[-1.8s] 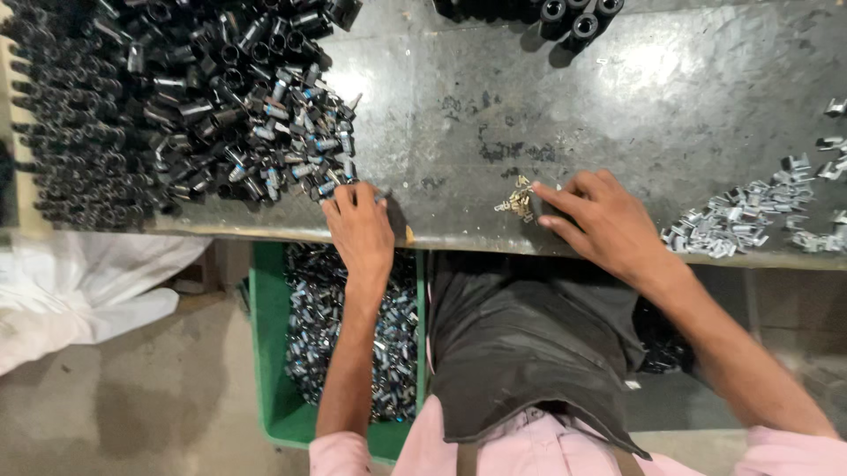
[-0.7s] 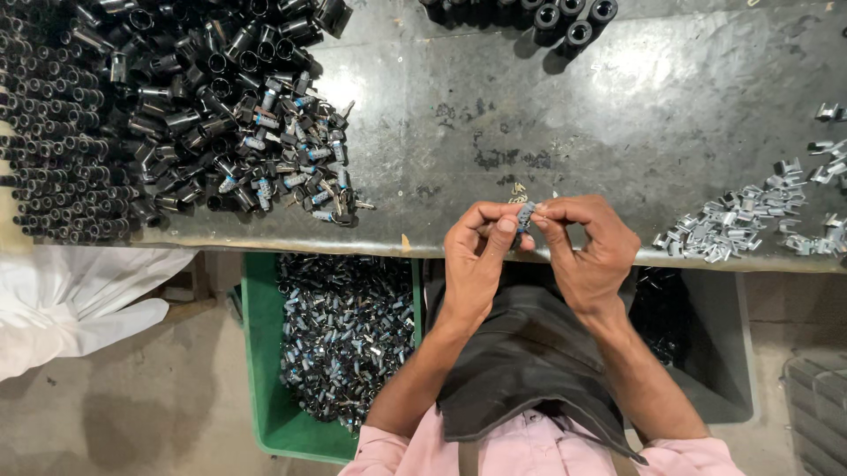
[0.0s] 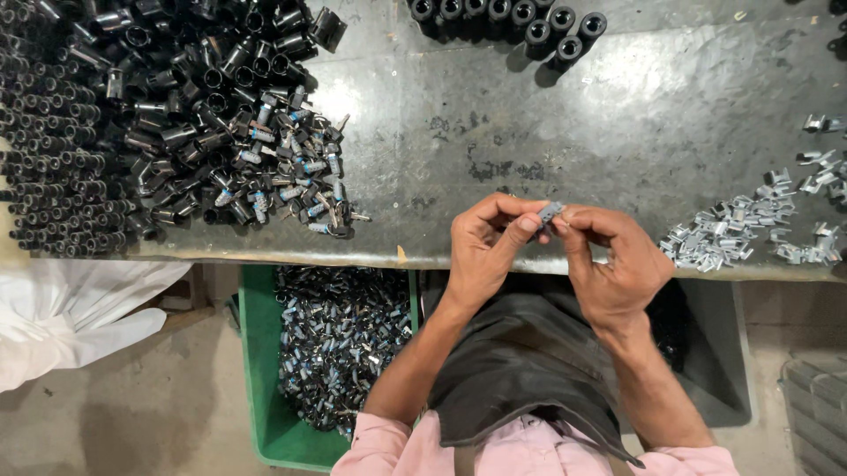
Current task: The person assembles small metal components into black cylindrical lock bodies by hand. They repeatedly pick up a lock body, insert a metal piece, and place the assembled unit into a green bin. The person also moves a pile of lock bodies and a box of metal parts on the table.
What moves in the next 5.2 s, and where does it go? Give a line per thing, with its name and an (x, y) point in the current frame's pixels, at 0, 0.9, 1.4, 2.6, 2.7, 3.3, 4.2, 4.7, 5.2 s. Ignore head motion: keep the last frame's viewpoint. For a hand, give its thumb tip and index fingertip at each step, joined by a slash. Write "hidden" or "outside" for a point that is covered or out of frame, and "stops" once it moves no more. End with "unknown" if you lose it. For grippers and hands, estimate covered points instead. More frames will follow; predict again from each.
grey lock core with key: (549, 214) (596, 202) (664, 193) (635, 164) (645, 160) (636, 178) hidden hidden hidden
black cylindrical lock body: (566, 53) (566, 53) (566, 53) hidden hidden (607, 160) hidden hidden hidden
black cylindrical lock body: (590, 29) (590, 29) (590, 29) (590, 29) (590, 29) (590, 29) (539, 103) (513, 140) (520, 186)
left hand: (535, 217)/(542, 206) (579, 208)/(585, 194) (607, 122)/(591, 106) (588, 62)/(603, 21) (609, 56)/(612, 2) (587, 161)/(618, 135) (567, 72)/(590, 43) (513, 156)/(512, 126) (518, 195)/(520, 168)
right hand: (561, 217)/(579, 214) (610, 214)/(628, 205) (698, 195)/(667, 178) (639, 139)/(622, 137) (648, 139)/(632, 126) (612, 174)/(626, 157) (591, 128)/(623, 100) (566, 116)/(573, 104) (541, 183)/(537, 167)

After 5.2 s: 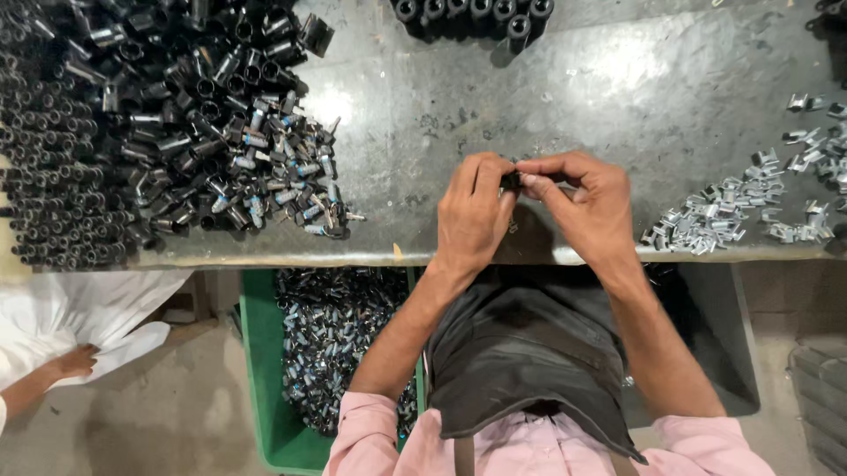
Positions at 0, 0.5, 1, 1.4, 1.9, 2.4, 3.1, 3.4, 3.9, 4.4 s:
grey lock core with key: hidden hidden hidden hidden hidden hidden hidden hidden (249, 190) (271, 174)
black cylindrical lock body: (510, 181) (481, 213) (463, 187) stops
left hand: (508, 190)/(509, 163) (500, 213)/(482, 191) (476, 193)/(444, 169) (338, 147)/(308, 130) (327, 169)/(286, 164) (258, 147)/(233, 124) (207, 161)/(197, 149) (240, 200)/(219, 180) (260, 218)/(255, 208) (272, 172)/(257, 165)
right hand: (530, 177)/(525, 162) (502, 232)/(492, 192) (526, 210)/(495, 194) (535, 273)/(530, 219) (553, 258)/(552, 251) (566, 229)/(567, 221) (564, 225)/(567, 217) (560, 218)/(566, 216) (563, 225)/(567, 223) (561, 223)/(565, 212)

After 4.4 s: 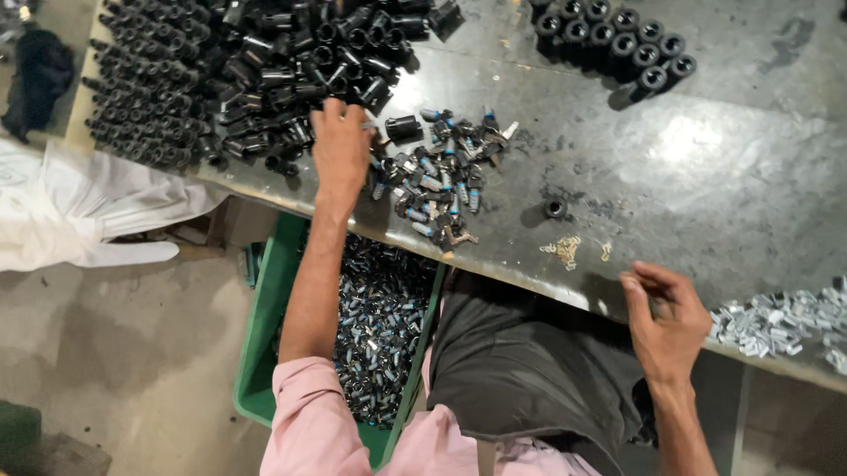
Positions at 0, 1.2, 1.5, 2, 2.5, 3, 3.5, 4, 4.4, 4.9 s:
grey lock core with key: (368, 130) (679, 221) (606, 237) (590, 268) hidden hidden hidden hidden hidden hidden
grey lock core with key: hidden hidden hidden hidden hidden (471, 111) (548, 249) (562, 242) (581, 248) (631, 221)
black cylindrical lock body: (555, 209) (555, 209) (557, 223) (564, 253) hidden hidden hidden hidden hidden hidden
black cylindrical lock body: (548, 29) (548, 29) (548, 29) (548, 29) hidden hidden hidden hidden hidden (565, 35)
left hand: (370, 128)/(361, 116) (560, 239)/(548, 193) (562, 235)/(579, 193) (554, 245)/(571, 229) (533, 236)/(556, 224) (471, 117)/(478, 102) (539, 236)/(556, 235) (548, 234)/(562, 238) (571, 225)/(571, 228) (570, 65)/(565, 46)
right hand: (631, 280)/(638, 271) (692, 232)/(670, 222) (618, 245)/(603, 221) (571, 266)/(585, 255) (699, 377)/(698, 332) (586, 320)/(606, 276) (568, 255)/(582, 257) (576, 248)/(593, 248) (598, 242)/(583, 230) (634, 218)/(618, 208)

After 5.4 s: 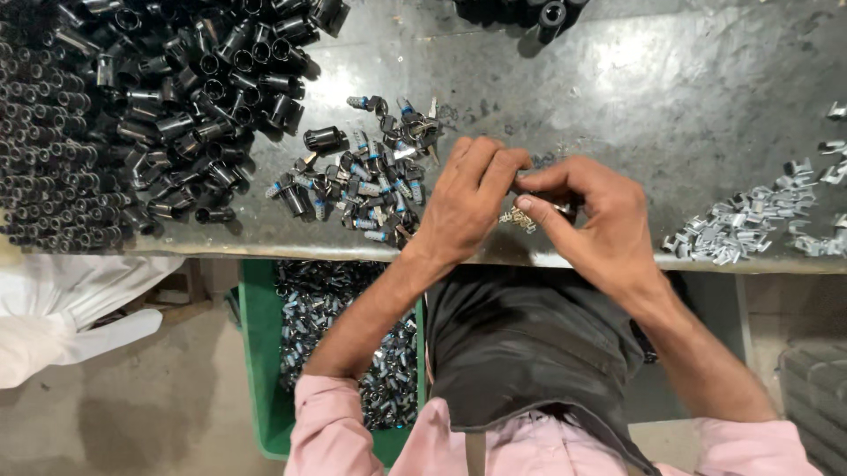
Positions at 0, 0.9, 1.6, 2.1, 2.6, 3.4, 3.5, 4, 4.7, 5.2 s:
grey lock core with key: hidden hidden (500, 213) (520, 202) (567, 180) (539, 203) (519, 205) hidden hidden hidden
grey lock core with key: hidden hidden hidden hidden hidden hidden hidden hidden (441, 161) (496, 243)
black cylindrical lock body: hidden hidden hidden hidden outside (528, 188) (505, 211) hidden hidden hidden
left hand: (510, 178)/(526, 155) (429, 97)/(403, 99) (483, 212)/(493, 201) (508, 219)/(510, 207) outside (500, 200)/(513, 183) (501, 215)/(510, 196) (406, 114)/(385, 123) (423, 137)/(431, 152) (485, 248)/(498, 231)
right hand: (528, 204)/(538, 185) (584, 257)/(583, 216) (547, 238)/(552, 227) (526, 204)/(529, 193) (573, 179)/(552, 175) (531, 222)/(529, 209) (524, 238)/(515, 228) (625, 317)/(614, 276) (547, 247)/(547, 218) (518, 265)/(517, 232)

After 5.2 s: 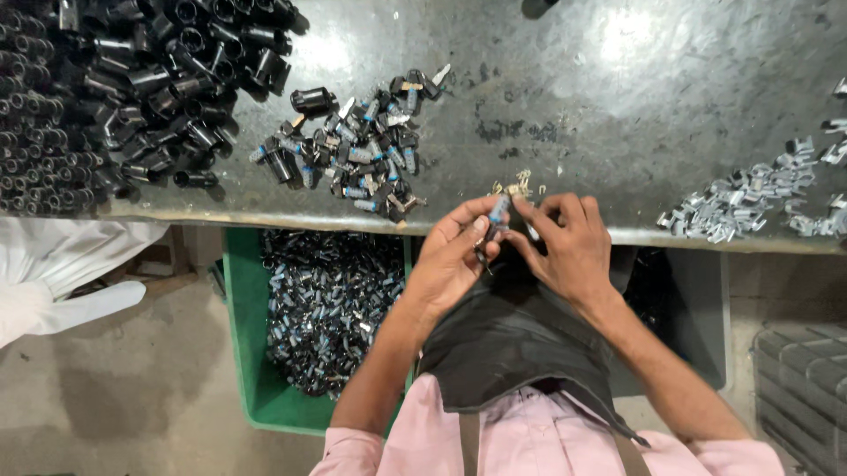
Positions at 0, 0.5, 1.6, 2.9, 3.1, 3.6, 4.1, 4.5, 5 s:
grey lock core with key: (496, 217) (494, 206) (639, 178) (569, 186) (587, 185) (557, 197) (540, 199) (542, 197) (542, 228)
black cylindrical lock body: outside outside outside hidden hidden hidden (521, 195) (535, 201) (554, 209)
left hand: (485, 222)/(499, 204) (484, 200)/(507, 188) (577, 84)/(560, 79) (531, 163)/(550, 143) (529, 174)/(542, 155) (518, 201)/(542, 177) (507, 206)/(526, 178) (515, 194)/(523, 177) (543, 224)/(551, 181)
right hand: (517, 240)/(518, 205) (542, 228)/(545, 216) (655, 180)/(624, 160) (555, 187)/(563, 170) (557, 194)/(566, 173) (568, 212)/(570, 188) (534, 202)/(536, 180) (539, 200)/(545, 188) (560, 191)/(544, 180)

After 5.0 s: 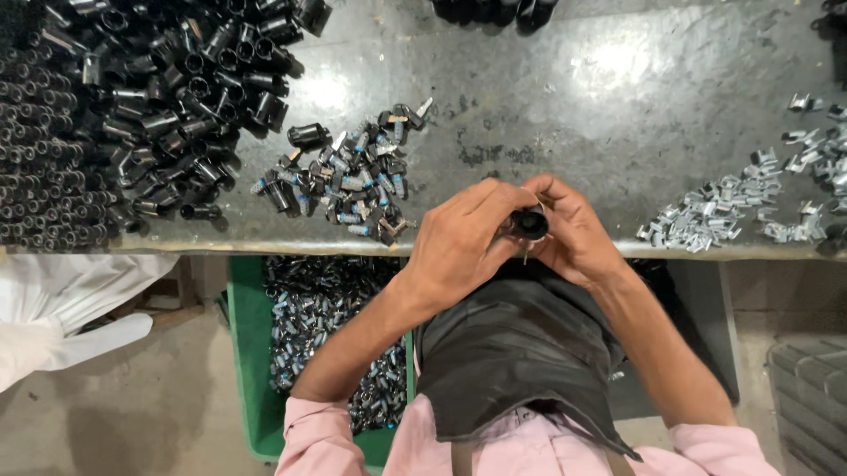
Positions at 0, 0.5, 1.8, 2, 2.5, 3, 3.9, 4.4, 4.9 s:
grey lock core with key: hidden hidden (497, 181) (527, 175) (557, 165) (542, 194) hidden hidden hidden
black cylindrical lock body: hidden hidden hidden hidden (461, 58) (508, 168) hidden hidden hidden
left hand: (525, 239)/(527, 198) (406, 144)/(387, 125) (488, 193)/(492, 172) (508, 170)/(501, 153) (472, 68)/(461, 31) (499, 174)/(514, 152) (559, 309)/(571, 256) (383, 142)/(372, 126) (454, 203)/(464, 192)
right hand: (544, 208)/(529, 199) (617, 294)/(602, 267) (509, 182)/(521, 174) (531, 179)/(523, 163) (554, 166)/(533, 147) (524, 196)/(529, 182) (632, 286)/(623, 263) (503, 258)/(501, 214) (521, 250)/(523, 240)

